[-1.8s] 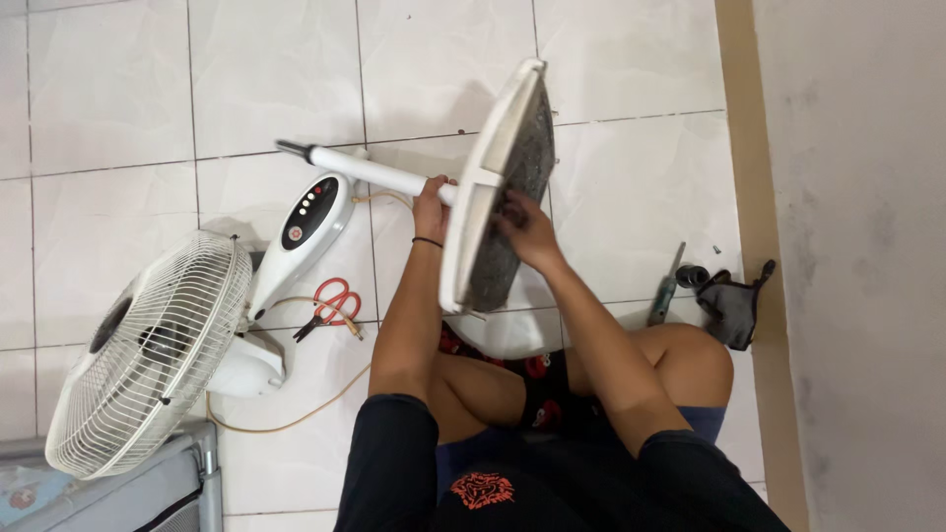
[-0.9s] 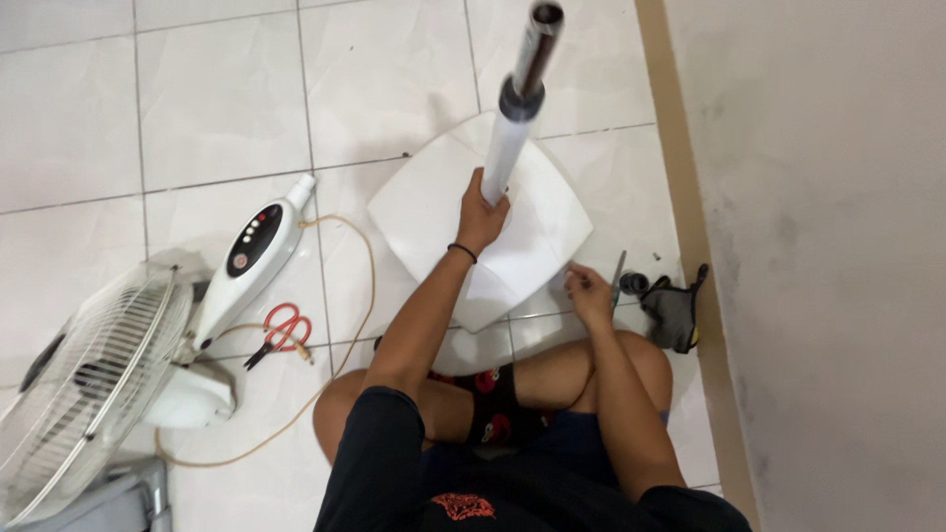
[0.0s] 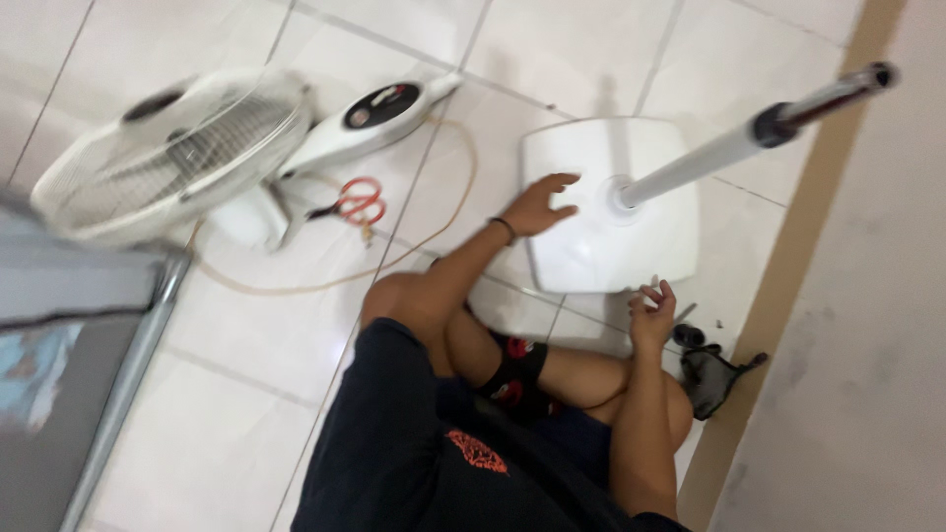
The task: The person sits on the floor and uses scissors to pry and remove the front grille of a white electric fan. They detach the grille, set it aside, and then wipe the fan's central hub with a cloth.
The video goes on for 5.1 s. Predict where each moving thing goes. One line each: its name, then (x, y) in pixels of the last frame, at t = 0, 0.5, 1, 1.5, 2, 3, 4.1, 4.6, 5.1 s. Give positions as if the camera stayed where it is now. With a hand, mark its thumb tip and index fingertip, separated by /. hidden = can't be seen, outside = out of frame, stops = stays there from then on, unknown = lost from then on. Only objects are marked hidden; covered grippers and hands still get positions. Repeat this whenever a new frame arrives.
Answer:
white fan head with grille and control column: (200, 160) (200, 160) (200, 149) (233, 144) (281, 132) (277, 173) (277, 173) (301, 153) (317, 158)
red-handled scissors: (350, 204) (350, 204) (350, 204) (350, 204) (350, 204) (411, 245) (443, 311) (543, 315) (581, 353)
left hand: (576, 210)/(577, 178) (299, 231)/(284, 223) (302, 199)/(247, 201) (321, 208)/(280, 205) (348, 206)/(293, 193) (386, 268)/(382, 262) (479, 293)/(475, 276) (342, 226)/(278, 216) (369, 226)/(322, 225)
right hand: (636, 293)/(654, 278) (624, 288)/(630, 283) (626, 296)/(637, 287) (634, 293)/(649, 285) (626, 290)/(644, 277) (606, 281)/(615, 269) (488, 312)/(496, 293) (551, 319)/(561, 304) (575, 355)/(588, 347)

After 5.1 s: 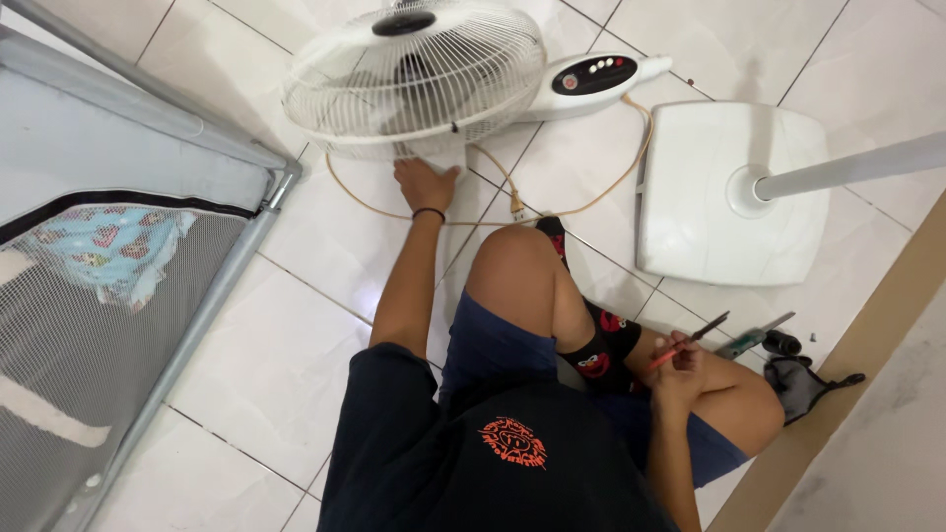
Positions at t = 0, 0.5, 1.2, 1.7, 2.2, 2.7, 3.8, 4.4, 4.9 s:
white fan head with grille and control column: (423, 86) (520, 126) (522, 124) (513, 118) (519, 110) stops
red-handled scissors: (684, 344) (653, 274) (628, 203) (616, 185) (628, 170) (627, 170) (633, 168) (661, 174) (642, 163)
left hand: (460, 169)/(412, 160) (519, 248)/(519, 235) (542, 218)/(548, 139) (537, 211)/(540, 133) (547, 197)/(550, 119) (551, 190)/(547, 116) stops
right hand: (659, 341)/(674, 335) (629, 281)/(645, 271) (591, 204)/(623, 200) (597, 196)/(617, 186) (603, 178)/(621, 177) (595, 187)/(607, 195) (605, 190)/(613, 206) (613, 188)/(642, 182) (605, 177)/(629, 167)

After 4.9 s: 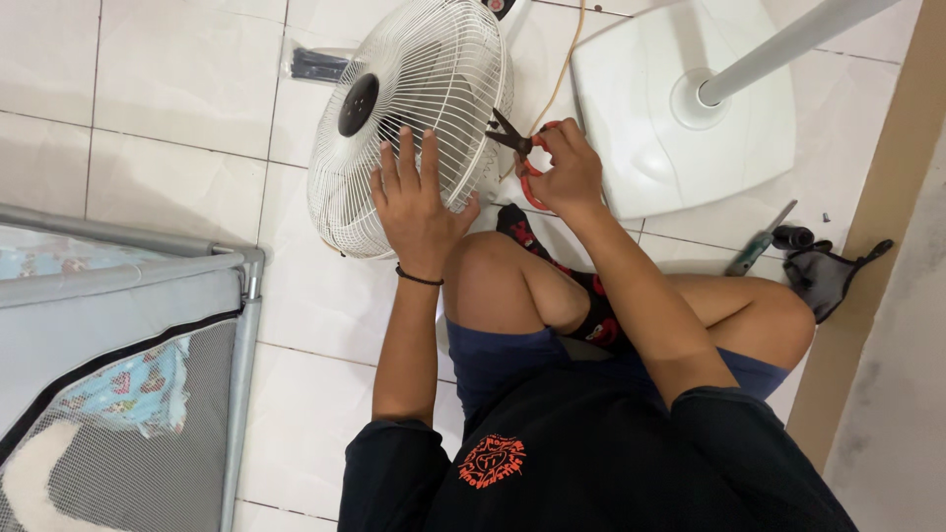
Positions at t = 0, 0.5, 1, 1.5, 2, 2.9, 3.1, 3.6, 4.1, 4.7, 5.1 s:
white fan head with grille and control column: (414, 126) (414, 126) (418, 127) (418, 123) (416, 119) (415, 121) (414, 125) (408, 143) (360, 128) (336, 82) (346, 70)
red-handled scissors: (525, 148) (524, 144) (530, 144) (527, 139) (520, 125) (634, 211) (656, 221) (658, 238) (590, 153) (591, 10) (569, 80)
left hand: (470, 193)/(427, 132) (470, 195)/(428, 134) (480, 188)/(437, 126) (478, 183)/(434, 121) (479, 182)/(433, 122) (477, 187)/(426, 126) (459, 193)/(419, 128) (433, 186)/(394, 120) (400, 177)/(355, 102) (375, 170)/(335, 97) (348, 187)/(291, 128)
right hand: (519, 161)/(537, 145) (520, 143)/(543, 139) (540, 151)/(549, 154) (526, 148)/(545, 143) (513, 134)/(542, 128) (627, 219)/(639, 216) (645, 224)/(657, 219) (635, 235)/(652, 241) (561, 155)/(575, 167) (591, 28)/(618, 23) (549, 88)/(561, 80)

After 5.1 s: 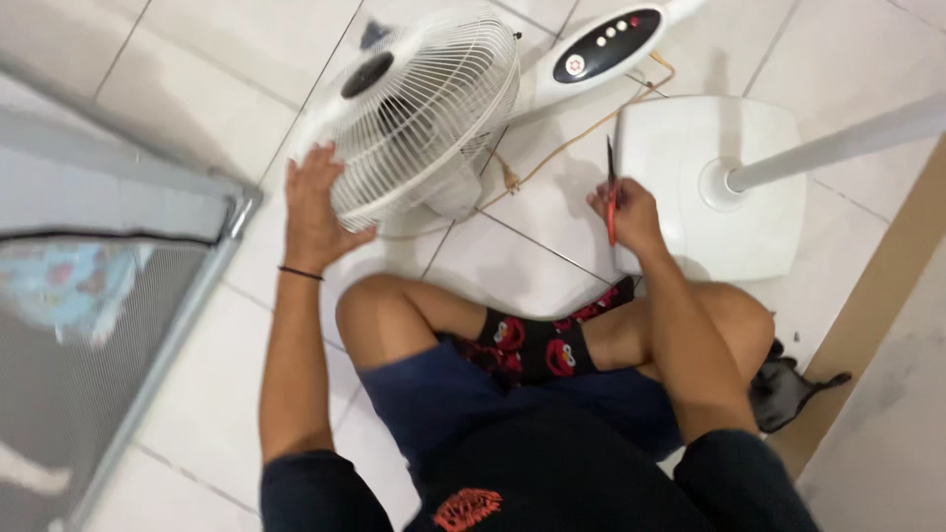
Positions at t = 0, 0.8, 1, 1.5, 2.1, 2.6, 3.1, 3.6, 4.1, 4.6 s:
white fan head with grille and control column: (414, 127) (404, 152) (405, 154) (413, 130) (419, 135) (424, 140) (460, 172) (468, 167) stops
red-handled scissors: (610, 195) (607, 146) (586, 200) (572, 238) (556, 241) (534, 223) (741, 242) (616, 207) (576, 208) (570, 205)
left hand: (376, 229)/(344, 164) (330, 232)/(306, 176) (315, 219)/(317, 162) (302, 160)/(329, 124) (506, 198)/(525, 164) (495, 177)/(510, 147) (474, 244)/(472, 170) (454, 241)/(474, 174) (463, 234)/(475, 167) (459, 233)/(469, 165)
right hand: (590, 196)/(603, 192) (607, 153)/(614, 134) (578, 216)/(593, 184) (562, 246)/(580, 227) (540, 242)/(539, 241) (519, 226)/(528, 227) (719, 273)/(723, 217) (618, 205)/(630, 191) (582, 201)/(592, 196) (580, 194)/(590, 195)

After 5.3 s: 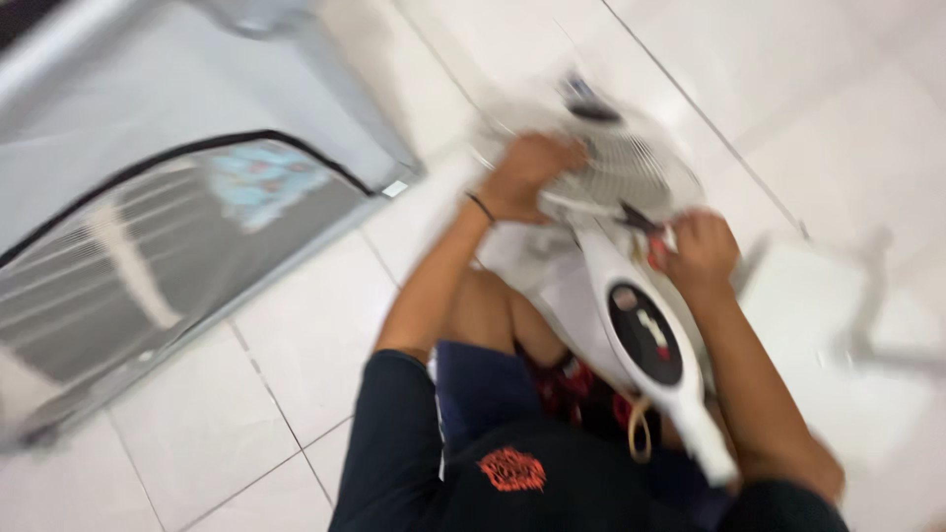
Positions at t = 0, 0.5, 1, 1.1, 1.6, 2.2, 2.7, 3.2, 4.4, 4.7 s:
white fan head with grille and control column: (588, 166) (582, 175) (594, 144) (589, 145) (590, 142) (591, 142) (594, 142) (601, 143) (584, 147) (564, 139)
red-handled scissors: (655, 232) (646, 226) (664, 215) (662, 216) (668, 205) (680, 215) (751, 257) (698, 285) stops
left hand: (560, 219)/(583, 160) (547, 226)/(582, 159) (560, 206)/(589, 138) (561, 207)/(590, 139) (564, 209)/(597, 141) (560, 208)/(594, 140) (558, 206)/(586, 137) (554, 205)/(579, 136) (520, 258)/(539, 249) (469, 277)/(473, 254)
right hand: (661, 229)/(673, 222) (655, 219)/(675, 224) (675, 221)/(689, 219) (674, 212)/(686, 215) (680, 199)/(692, 198) (666, 226)/(679, 228) (720, 264)/(752, 260) (689, 293)/(714, 283) (582, 268)/(567, 261) (543, 254)/(547, 241)

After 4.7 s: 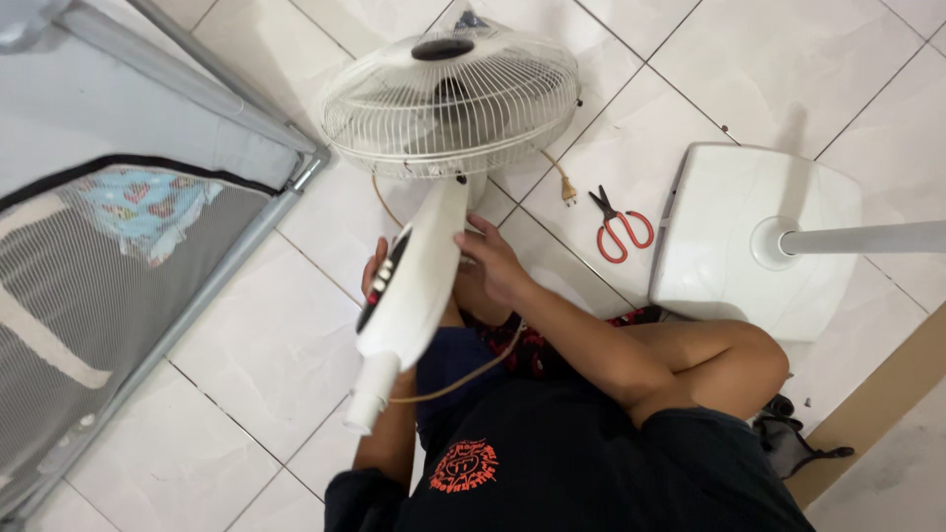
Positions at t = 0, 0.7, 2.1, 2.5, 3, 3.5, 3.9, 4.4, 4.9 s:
white fan head with grille and control column: (452, 106) (526, 128) (515, 107) (505, 119) (502, 123) (498, 126) (506, 122) (532, 113) (537, 116)
red-handled scissors: (618, 225) (618, 225) (618, 225) (624, 226) (630, 217) (617, 237) (650, 224) (605, 169) (592, 171)
left hand: (386, 276)/(386, 249) (375, 218)/(338, 185) (369, 192)/(365, 154) (381, 231)/(364, 184) (386, 233)/(365, 189) (435, 213)/(365, 157) (467, 185)/(447, 126) (487, 161)/(500, 103) (490, 158)/(509, 107)
right hand: (460, 233)/(465, 215) (476, 169)/(461, 175) (582, 233)/(582, 228) (622, 251)/(630, 231) (632, 235)/(639, 213) (617, 245)/(630, 232) (625, 236)/(655, 203) (615, 170)/(607, 149) (610, 167)/(598, 147)

